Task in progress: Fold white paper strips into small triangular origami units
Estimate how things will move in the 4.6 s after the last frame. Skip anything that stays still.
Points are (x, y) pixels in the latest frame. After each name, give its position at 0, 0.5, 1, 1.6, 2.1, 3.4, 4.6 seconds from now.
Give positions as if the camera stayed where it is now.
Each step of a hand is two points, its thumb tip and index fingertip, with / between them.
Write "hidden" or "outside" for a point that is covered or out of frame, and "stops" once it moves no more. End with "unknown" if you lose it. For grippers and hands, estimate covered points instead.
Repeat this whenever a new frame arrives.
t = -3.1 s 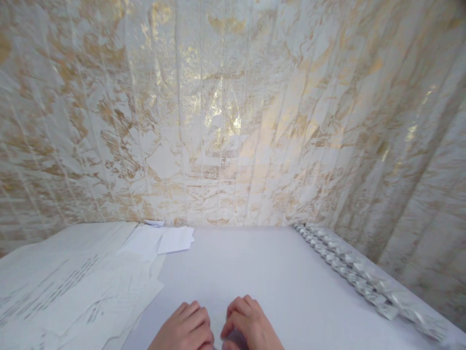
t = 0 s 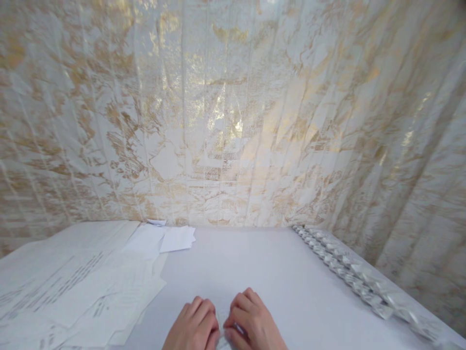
small folded white paper: (222, 335) (218, 334) (220, 329) (222, 330) (221, 337) (221, 323) (225, 322)
right hand: (228, 331)/(223, 332) (228, 327)/(224, 324) (244, 329)/(226, 312) (233, 331)/(224, 328) (223, 325)/(224, 327) (229, 321)/(230, 322) (242, 325)/(227, 318)

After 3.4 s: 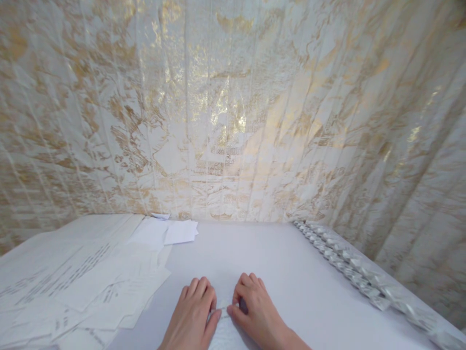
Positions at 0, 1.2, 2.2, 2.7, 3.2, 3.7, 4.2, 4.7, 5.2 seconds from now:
small folded white paper: (224, 310) (228, 309) (224, 304) (224, 305) (235, 292) (230, 300) (230, 303) (236, 308) (236, 316)
left hand: (213, 310)/(217, 316) (214, 323)/(223, 319) (222, 307)/(225, 309) unknown
right hand: (232, 309)/(233, 309) (244, 312)/(230, 306) (234, 308)/(228, 311) (234, 311)/(232, 314) (243, 307)/(244, 305) (229, 324)/(235, 318) (226, 322)/(230, 303) (238, 312)/(232, 304) (246, 310)/(233, 316)

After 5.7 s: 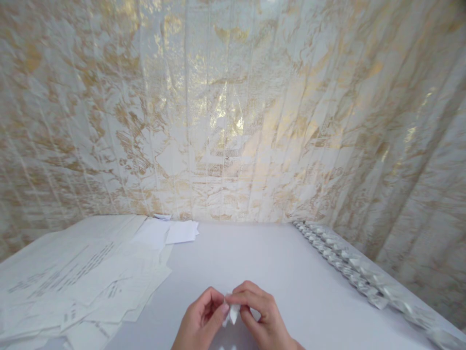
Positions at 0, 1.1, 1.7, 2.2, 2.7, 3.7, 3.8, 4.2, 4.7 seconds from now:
small folded white paper: (233, 311) (227, 306) (227, 304) (224, 309) (227, 299) (228, 300) (228, 300) (231, 304) (232, 310)
left hand: (229, 302)/(224, 314) (230, 299)/(217, 315) (230, 297)/(219, 316) (229, 296)/(220, 317) (229, 296)/(219, 312) (226, 298)/(218, 312) (227, 297)/(217, 312) (228, 299)/(221, 313) (230, 301)/(230, 300)
right hand: (239, 304)/(224, 309) (234, 304)/(227, 302) (245, 327)/(225, 323) (241, 321)/(225, 325) (235, 306)/(227, 313) (238, 305)/(229, 310) (238, 303)/(229, 309) (234, 304)/(232, 304) (243, 301)/(233, 308)

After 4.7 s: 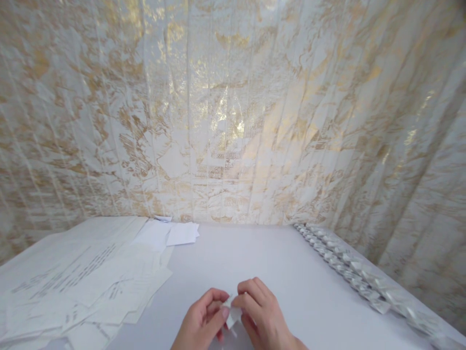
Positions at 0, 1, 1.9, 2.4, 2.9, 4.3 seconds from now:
small folded white paper: (232, 313) (226, 306) (225, 310) (224, 312) (223, 318) (229, 304)
left hand: (231, 304)/(231, 303) (226, 314)/(231, 301) (229, 299)/(225, 306) (229, 299)/(225, 307) (230, 302)/(224, 308) (233, 305)/(226, 317)
right hand: (243, 304)/(233, 311) (233, 309)/(229, 311) (231, 317)/(227, 322) (228, 318)/(226, 325) (233, 321)/(227, 334) (230, 304)/(232, 294)

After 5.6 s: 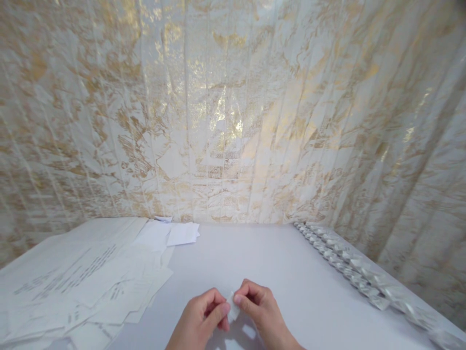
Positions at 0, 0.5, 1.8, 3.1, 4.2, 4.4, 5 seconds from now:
small folded white paper: (232, 307) (229, 299) (228, 304) (222, 304) (231, 300) (231, 302) (230, 304)
left hand: (231, 301)/(225, 321) (222, 291)/(224, 296) (222, 298)/(214, 304) (221, 292)/(218, 314) (233, 298)/(229, 314) (232, 296)/(228, 321) (236, 298)/(230, 320)
right hand: (233, 295)/(236, 310) (234, 299)/(227, 293) (233, 301)/(233, 288) (231, 314)/(223, 301) (233, 298)/(233, 293) stops

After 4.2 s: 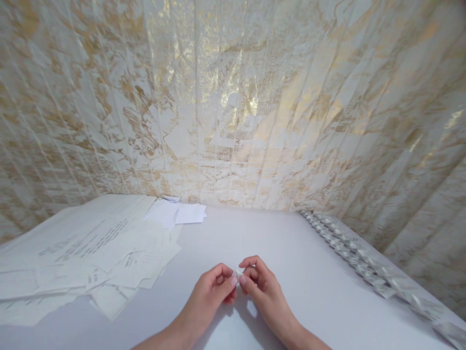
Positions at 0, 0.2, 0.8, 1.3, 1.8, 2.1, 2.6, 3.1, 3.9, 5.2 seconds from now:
left hand: (241, 276)/(236, 289) (240, 274)/(235, 295) (244, 276)/(237, 295) (241, 272)/(235, 294) (240, 274)/(230, 296) (239, 271)/(229, 293) (241, 276)/(237, 282) (242, 281)/(236, 280) (239, 283)/(238, 276) (237, 270)/(232, 284)
right hand: (241, 275)/(239, 271) (241, 272)/(240, 271) (241, 274)/(237, 272) (237, 278)/(238, 275) (233, 283)/(234, 275) (234, 281)/(235, 279) (235, 276)/(233, 277) (237, 275)/(233, 272) (237, 282)/(236, 274) (245, 280)/(235, 287)

